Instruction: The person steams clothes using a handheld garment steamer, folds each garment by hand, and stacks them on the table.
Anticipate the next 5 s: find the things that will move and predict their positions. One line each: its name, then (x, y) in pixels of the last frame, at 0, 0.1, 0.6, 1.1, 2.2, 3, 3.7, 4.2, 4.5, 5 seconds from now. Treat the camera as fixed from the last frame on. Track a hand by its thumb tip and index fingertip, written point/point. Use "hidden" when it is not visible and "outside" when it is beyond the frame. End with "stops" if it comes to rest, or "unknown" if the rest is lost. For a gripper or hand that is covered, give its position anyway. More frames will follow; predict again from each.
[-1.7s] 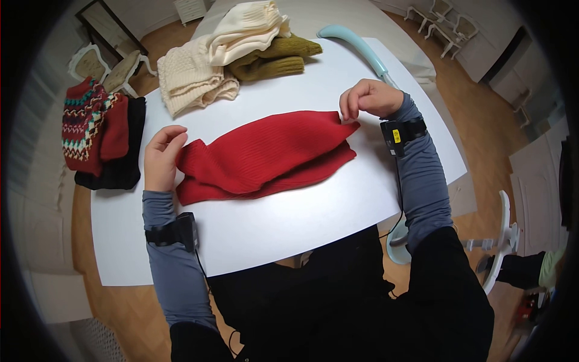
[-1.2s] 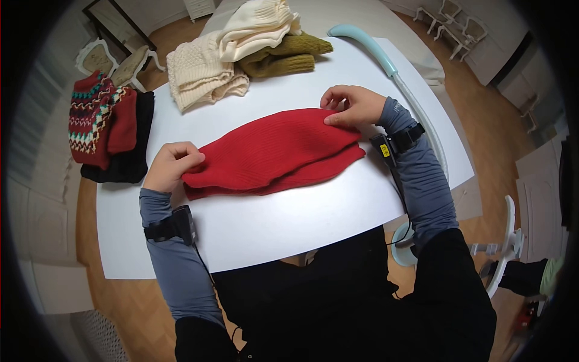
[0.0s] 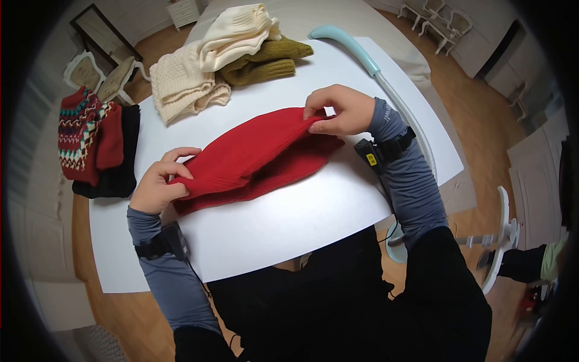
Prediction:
plain red knit sweater: (253, 158) (253, 164) (263, 172) (269, 170) (256, 153) (227, 151) (234, 151) (227, 160) (233, 158) (248, 149)
light blue handheld garment steamer: (348, 42) (348, 42) (348, 42) (346, 38) (275, 31) (304, 93) (321, 73) (315, 77) (320, 77) (331, 80)
left hand: (186, 192)/(191, 186) (184, 195)/(187, 189) (196, 186)/(196, 165) (193, 166)/(193, 155) (186, 156)/(188, 143) (159, 166)/(163, 156) (162, 171)/(170, 161) (154, 170)/(156, 158) (178, 157)/(172, 130) (230, 170)/(225, 147)
right hand: (313, 129)/(311, 121) (320, 142)/(317, 136) (302, 132)/(296, 119) (353, 65)/(358, 56) (346, 64)/(355, 54) (366, 71)/(370, 73) (365, 70)/(370, 67) (334, 92)/(331, 70) (341, 93)/(336, 71) (351, 97)/(345, 83)

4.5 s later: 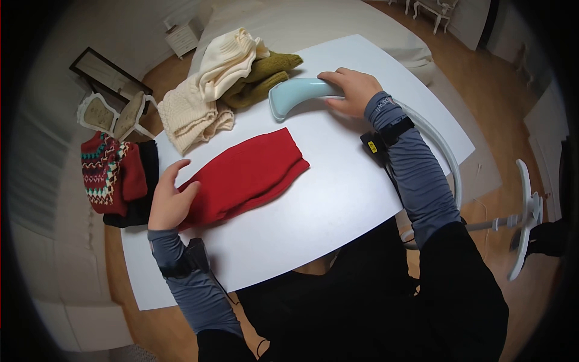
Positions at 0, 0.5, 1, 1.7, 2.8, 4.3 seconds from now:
plain red knit sweater: (242, 177) (254, 168) (292, 172) (289, 178) (243, 172) (245, 168)
light blue handheld garment steamer: (305, 90) (320, 89) (324, 87) (295, 91) (298, 129) (314, 39)
left hand: (193, 184)/(184, 162) (239, 190)/(234, 169) (282, 221)/(284, 187) (225, 175)/(213, 166) (182, 189)/(174, 177) (235, 201)/(234, 161)
right hand: (332, 99)/(323, 78) (344, 100)/(336, 87) (348, 99)/(342, 87) (338, 98)/(324, 78) (351, 124)/(322, 105) (334, 52)/(337, 39)

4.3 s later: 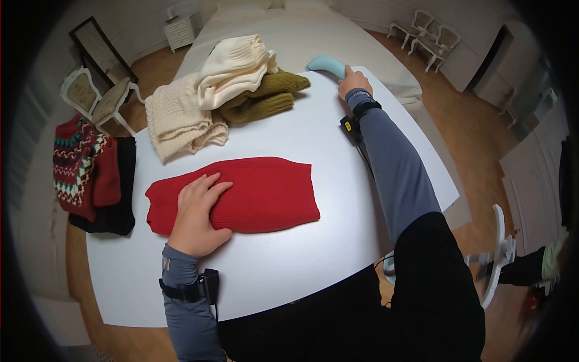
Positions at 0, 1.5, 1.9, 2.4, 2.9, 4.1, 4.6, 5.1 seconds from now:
plain red knit sweater: (240, 195) (188, 165) (243, 208) (250, 206) (259, 202) (243, 196) (240, 172) (240, 161)
light blue handheld garment steamer: (328, 65) (350, 76) stops
left hand: (225, 229)/(229, 186) (163, 182)/(176, 161) (222, 191)/(224, 184) (232, 196)/(213, 179) (254, 227)/(215, 161) (204, 183)/(197, 167) (242, 199)/(227, 168) (238, 199)/(218, 165)
right hand: (343, 82)/(348, 69) (290, 127)/(280, 121) (270, 167)/(251, 182) (265, 201)/(265, 168) (276, 210)/(258, 144) (265, 218)/(257, 152) (258, 210)/(263, 142) (265, 197)/(267, 137)

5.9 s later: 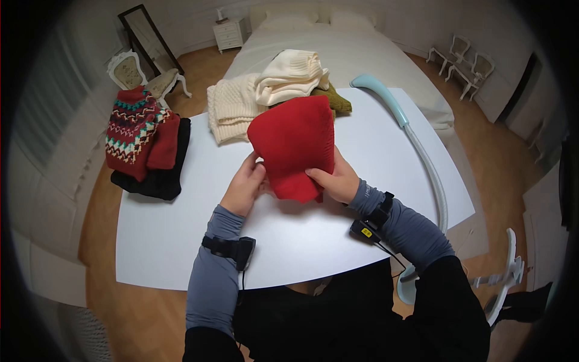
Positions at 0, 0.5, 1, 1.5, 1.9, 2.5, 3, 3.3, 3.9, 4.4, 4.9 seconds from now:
plain red knit sweater: (294, 145) (301, 97) (313, 77) (361, 82) (350, 89) (346, 93) (351, 97) stops
left hand: (269, 169)/(268, 151) (241, 157)/(244, 156) (232, 153)/(241, 155) (209, 139)/(196, 137) (221, 121)/(201, 115) (222, 131)/(217, 114) (217, 134)/(209, 118) (218, 134)/(197, 126) (154, 142)/(120, 132) (144, 147)/(122, 146) (127, 149)/(130, 146)
right hand: (309, 173)/(314, 135) (314, 120)/(316, 96) (326, 104)/(338, 77) (371, 90)/(380, 77) (360, 96)/(361, 87) (357, 105)/(355, 93) (362, 109)/(361, 100) (365, 101)/(373, 95) (381, 110)/(381, 120) (374, 121)/(375, 127) (372, 122)/(373, 126)

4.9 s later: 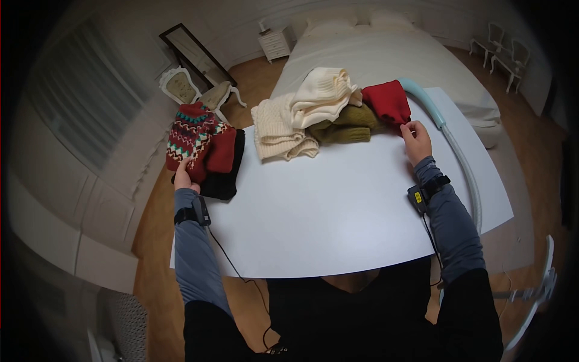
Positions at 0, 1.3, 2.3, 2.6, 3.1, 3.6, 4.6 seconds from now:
red patterned sweater: (199, 142) (343, 188) (339, 193) (345, 192) (342, 202) (338, 209) (336, 205)
left hand: (187, 156)/(190, 154) (294, 168)/(307, 166) (309, 204)/(312, 173) (307, 187)/(311, 164) (287, 178)/(293, 170) (270, 182)/(268, 163) (278, 232)/(279, 220)
right hand: (403, 126)/(405, 131) (379, 138)/(371, 142) (374, 179)/(360, 156) (380, 148)/(376, 149) (392, 145)/(390, 152) (384, 161)/(380, 148) (389, 158)/(384, 144)

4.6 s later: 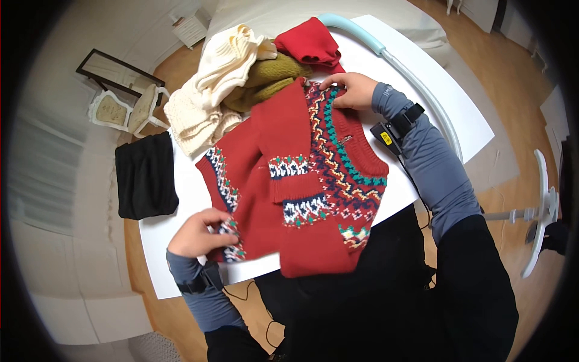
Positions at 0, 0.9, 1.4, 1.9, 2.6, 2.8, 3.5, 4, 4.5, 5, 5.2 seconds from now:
light blue handheld garment steamer: (351, 28) (351, 28) (339, 39) (348, 39) (347, 33) (348, 32) outside (260, 103) (246, 132) (258, 104) (289, 99)
left hand: (234, 241)/(231, 226) (201, 171)/(190, 158) (206, 172)/(198, 159) (244, 188)/(238, 179) (242, 166)/(238, 147) (207, 164)/(203, 158) (200, 167)/(195, 163) stops
right hand: (334, 104)/(323, 89) (335, 101)/(329, 94) (366, 61)/(368, 52) (372, 61)/(377, 51) (372, 59)/(383, 52) (374, 57)/(384, 51) (384, 34)/(396, 27) (328, 76)/(322, 59) (298, 117)/(292, 94) (323, 93)/(316, 74) (364, 92)/(359, 71)

